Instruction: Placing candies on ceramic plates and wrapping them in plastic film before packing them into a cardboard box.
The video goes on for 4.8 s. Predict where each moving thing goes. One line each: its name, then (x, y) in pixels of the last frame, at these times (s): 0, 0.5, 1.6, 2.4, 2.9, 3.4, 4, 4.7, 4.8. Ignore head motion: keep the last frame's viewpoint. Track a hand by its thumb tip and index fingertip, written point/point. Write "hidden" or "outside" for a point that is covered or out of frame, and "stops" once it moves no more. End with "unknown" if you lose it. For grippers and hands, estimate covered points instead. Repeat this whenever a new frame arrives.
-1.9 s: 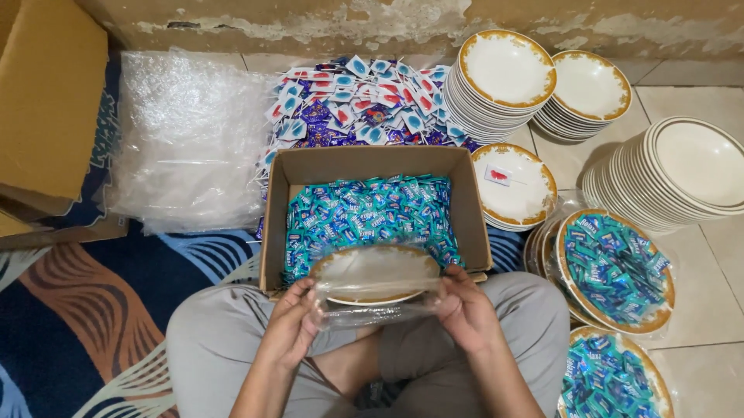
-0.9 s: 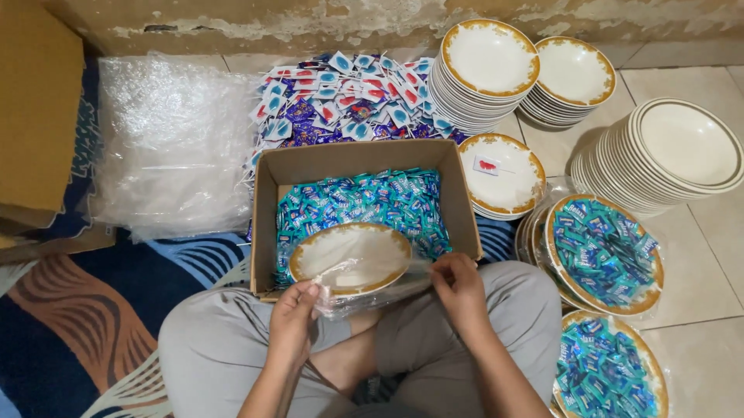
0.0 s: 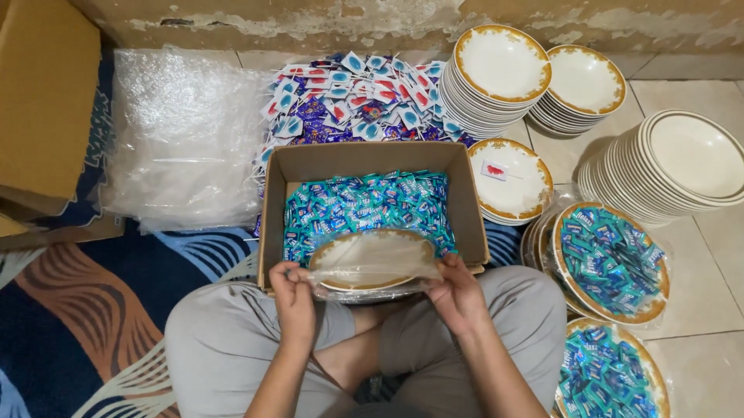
gold-rimmed ceramic plate: (372, 260) (381, 252) (372, 251) stops
clear plastic bag: (372, 279) (385, 270) (376, 271) (376, 271) (376, 271) (367, 264) (377, 266) stops
teal wrapped candies: hidden hidden hidden hidden hidden (308, 223) (317, 221) (319, 215) (331, 217)
left hand: (304, 286)/(297, 265) (358, 250)/(362, 246) (307, 260)/(309, 234) (302, 238)/(301, 229) (305, 226)/(307, 214) (304, 230)/(314, 219) (315, 231)/(320, 217) (318, 221)/(318, 206) (332, 225)/(333, 207)
right hand: (441, 270)/(451, 262) (437, 274)/(434, 267) (424, 244)/(424, 220) (443, 210)/(431, 201) (440, 205)/(432, 190) (377, 267)/(348, 263) (433, 231)/(416, 202) (432, 219)/(425, 207) (431, 215)/(424, 204)

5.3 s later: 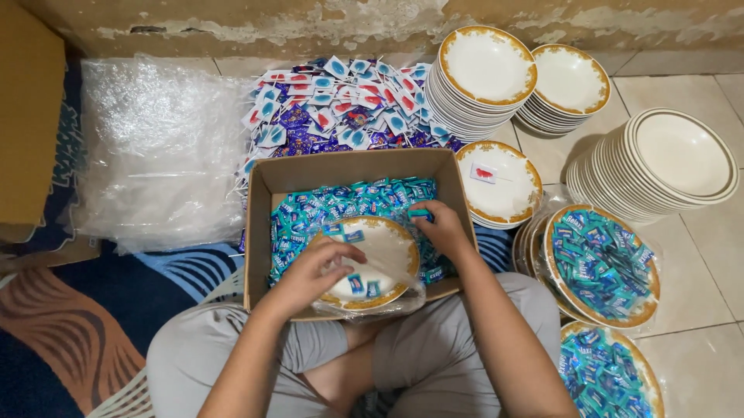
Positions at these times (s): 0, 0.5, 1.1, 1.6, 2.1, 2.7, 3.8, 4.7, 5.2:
clear plastic bag: (370, 287) (370, 287) (370, 287) (370, 287) (370, 287) (370, 287) (370, 287) (370, 287) (360, 276)
teal wrapped candy: (420, 214) (415, 213) (400, 221) hidden hidden hidden hidden hidden hidden
teal wrapped candy: hidden hidden (295, 225) (297, 226) (301, 224) (320, 235) hidden hidden hidden
teal wrapped candy: hidden hidden hidden hidden hidden (424, 225) (419, 223) (383, 253) (363, 268)
left hand: (350, 269)/(362, 255) (307, 229)/(310, 208) (298, 233)/(294, 221) (302, 230)/(299, 221) (308, 233)/(303, 221) (326, 246)/(325, 227) (295, 253)/(299, 237) (284, 240)/(295, 224) (286, 238)/(282, 207)
right hand: (413, 222)/(409, 210) (416, 216)/(409, 206) (392, 230)/(392, 207) (393, 233)/(388, 226) (419, 270)/(418, 253) (428, 232)/(419, 220) (412, 230)/(415, 232) (383, 252)/(378, 240) (380, 249)/(373, 240)

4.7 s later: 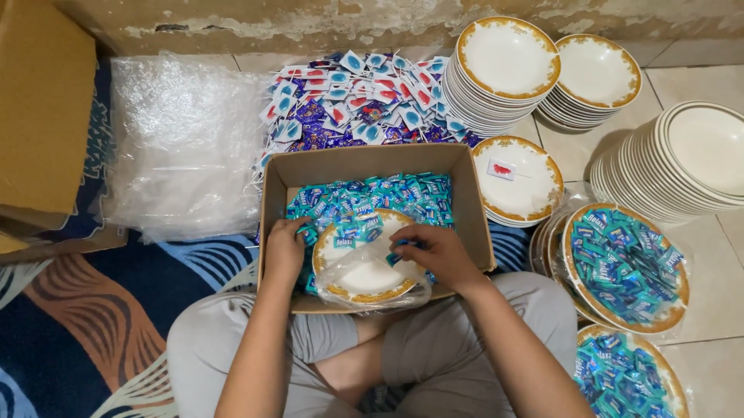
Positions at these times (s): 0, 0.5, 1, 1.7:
teal wrapped candy: (398, 252) (377, 267) hidden hidden
teal wrapped candy: hidden (300, 222) (304, 218) (353, 256)
left hand: (299, 236)/(310, 220) (301, 234)/(297, 203) (303, 229)/(300, 202) (349, 264)/(354, 237)
right hand: (398, 252)/(392, 239) (394, 248)/(387, 239) (427, 268)/(430, 233) (442, 229)/(431, 218)

